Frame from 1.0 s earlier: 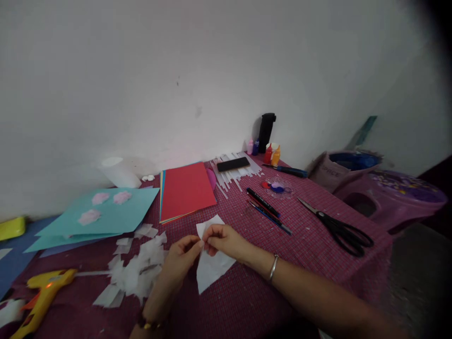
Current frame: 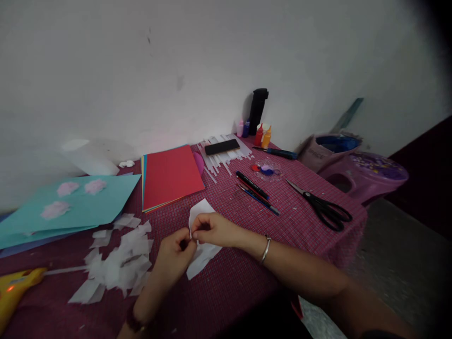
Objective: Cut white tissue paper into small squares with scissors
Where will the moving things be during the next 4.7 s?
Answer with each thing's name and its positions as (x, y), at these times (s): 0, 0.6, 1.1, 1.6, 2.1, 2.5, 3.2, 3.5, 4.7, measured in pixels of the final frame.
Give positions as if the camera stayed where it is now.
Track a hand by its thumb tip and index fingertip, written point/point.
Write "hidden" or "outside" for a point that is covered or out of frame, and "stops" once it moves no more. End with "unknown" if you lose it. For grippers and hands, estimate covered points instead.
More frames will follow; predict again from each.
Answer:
white tissue paper sheet: (202, 250) (201, 251) (200, 248) (200, 240) (200, 241) (199, 240) (203, 241) (203, 241) (181, 215)
left hand: (196, 240)/(190, 250) (196, 237)/(197, 251) (195, 242)/(199, 253) (195, 244)/(201, 254) (195, 240)/(201, 253) (197, 245)/(203, 253) (188, 239)/(194, 249) (184, 237)/(191, 244) (176, 220)/(168, 230)
right hand: (194, 237)/(195, 235) (199, 237)/(195, 239) (202, 235)/(197, 237) (203, 236)/(200, 239) (202, 238)/(198, 241) (202, 237)/(198, 240) (204, 223)/(205, 222) (200, 213)/(204, 216) (189, 216)/(196, 216)

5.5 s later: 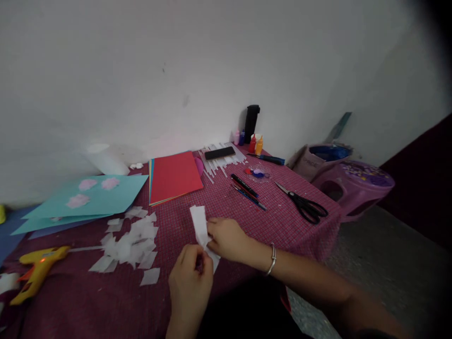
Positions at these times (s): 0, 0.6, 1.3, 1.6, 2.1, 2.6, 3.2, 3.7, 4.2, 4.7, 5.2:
white tissue paper sheet: (202, 234) (203, 242) (214, 248) (210, 233) (210, 238) (207, 231) (216, 235) (215, 245) (186, 263) (192, 266) (190, 266)
left hand: (201, 254)/(204, 259) (188, 239)/(194, 253) (203, 236)/(197, 237) (194, 230)/(195, 245) (200, 236)/(204, 254) (198, 225)/(196, 224) (219, 240)/(218, 235) (220, 233)/(213, 234) (189, 271)/(193, 262) (195, 285)/(198, 289) (198, 278)/(202, 292)
right hand: (208, 237)/(209, 235) (210, 235)/(212, 234) (209, 229)/(211, 228) (217, 221)/(217, 221) (212, 212)/(214, 214) (213, 221)/(207, 213) (220, 235)/(215, 231) (216, 223)/(217, 229) (187, 262)/(190, 265) (195, 259)/(193, 265) (187, 260)/(187, 260)

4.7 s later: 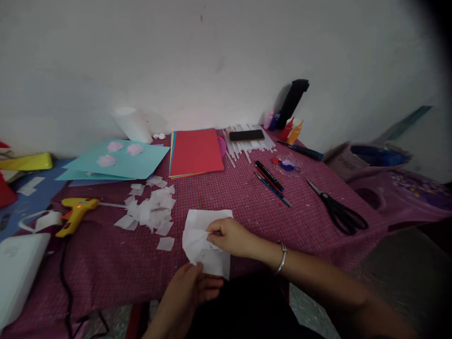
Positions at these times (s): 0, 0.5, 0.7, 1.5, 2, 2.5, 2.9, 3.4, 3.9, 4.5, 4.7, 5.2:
white tissue paper sheet: (206, 244) (204, 244) (209, 247) (206, 241) (205, 251) (199, 248) (197, 244) (193, 237) (199, 239) (194, 236) (202, 238) (204, 245)
left hand: (206, 262)/(208, 266) (211, 258)/(212, 270) (208, 261)/(213, 275) (186, 241)/(176, 222) (183, 260)/(188, 237) (182, 247)/(166, 228) (178, 254)/(185, 248) (196, 256)/(196, 234) (210, 259)/(212, 258) (206, 256)/(209, 247) (213, 261)/(221, 260) (191, 240)/(178, 221)
right hand: (209, 239)/(206, 243) (202, 238)/(201, 238) (205, 230)/(203, 232) (202, 237)/(200, 221) (196, 234)/(205, 232) (195, 225)/(199, 225) (205, 239)/(209, 236) (202, 233)/(205, 228) (207, 230)/(203, 229) (202, 228)/(197, 228) (202, 220)/(195, 222) (209, 223)/(202, 224)

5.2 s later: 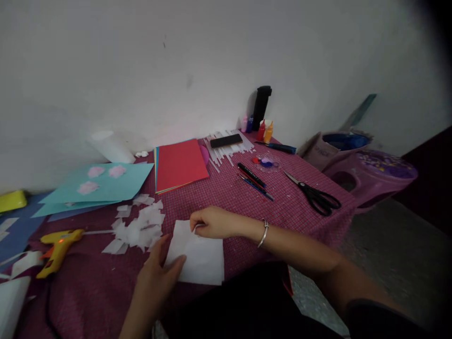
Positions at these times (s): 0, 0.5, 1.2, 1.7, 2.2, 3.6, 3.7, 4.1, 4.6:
white tissue paper sheet: (197, 252) (208, 244) (209, 252) (209, 258) (208, 262) (196, 263) (195, 264) (192, 264) (209, 252)
thin white tissue layer: hidden hidden (228, 232) (227, 240) (220, 228) (214, 207) (215, 201) (212, 194) (212, 194)
left hand: (184, 250)/(169, 235) (201, 242)/(189, 218) (198, 247)/(186, 224) (203, 250)/(199, 266) (197, 259)/(198, 279) (182, 248)/(186, 260) (178, 251)/(185, 259) (171, 252)/(178, 252) (186, 256)/(183, 241)
right hand: (199, 231)/(193, 233) (202, 242)/(197, 237) (210, 227)/(209, 227) (209, 241)/(203, 237) (198, 225)/(198, 228) (212, 192)/(214, 194) (216, 184)/(217, 186) (216, 178)/(213, 172) (219, 224)/(215, 222)

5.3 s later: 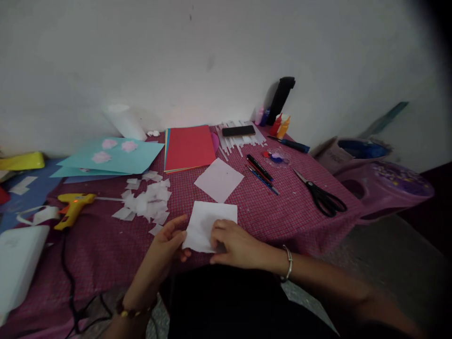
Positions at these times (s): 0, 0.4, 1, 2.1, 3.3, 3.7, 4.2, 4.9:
white tissue paper sheet: (210, 226) (212, 219) (213, 225) (214, 223) (212, 219) stops
left hand: (192, 230)/(188, 218) (194, 234)/(191, 242) (217, 243)/(217, 249) (217, 239)/(217, 245) (218, 231)/(218, 237) (217, 231)/(218, 237) stops
right hand: (212, 263)/(215, 250) (213, 240)/(222, 237) (222, 245)/(216, 247) (222, 240)/(217, 238) (221, 231)/(219, 230) (219, 230)/(220, 230) (220, 236)/(220, 233) (217, 228)/(217, 228)

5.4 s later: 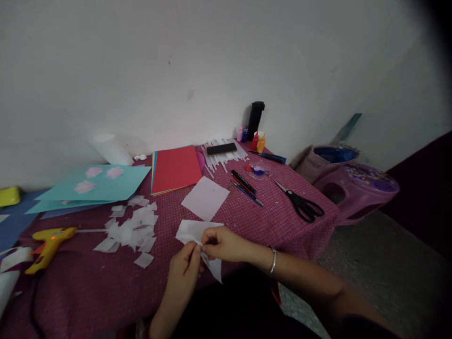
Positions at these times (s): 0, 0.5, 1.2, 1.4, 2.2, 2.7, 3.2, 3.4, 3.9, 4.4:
white tissue paper sheet: (199, 242) (197, 243) (188, 254) (190, 254) (197, 256) (193, 248) (194, 251) (195, 251) stops
left hand: (201, 247)/(203, 260) (194, 253)/(189, 256) (175, 256)/(173, 269) (173, 253)/(176, 263) (183, 251)/(184, 258) (184, 260)/(185, 250) (188, 250)/(186, 254) (184, 254)/(185, 256) (182, 255)/(184, 258) (187, 249)/(186, 237)
right hand: (204, 249)/(204, 250) (206, 247)/(205, 248) (195, 255)/(195, 258) (197, 257)/(196, 261) (200, 264)/(198, 252) (203, 248)/(197, 247) (202, 246)/(196, 246) (204, 247)/(194, 241) (201, 246)/(200, 245) (202, 247)/(201, 247)

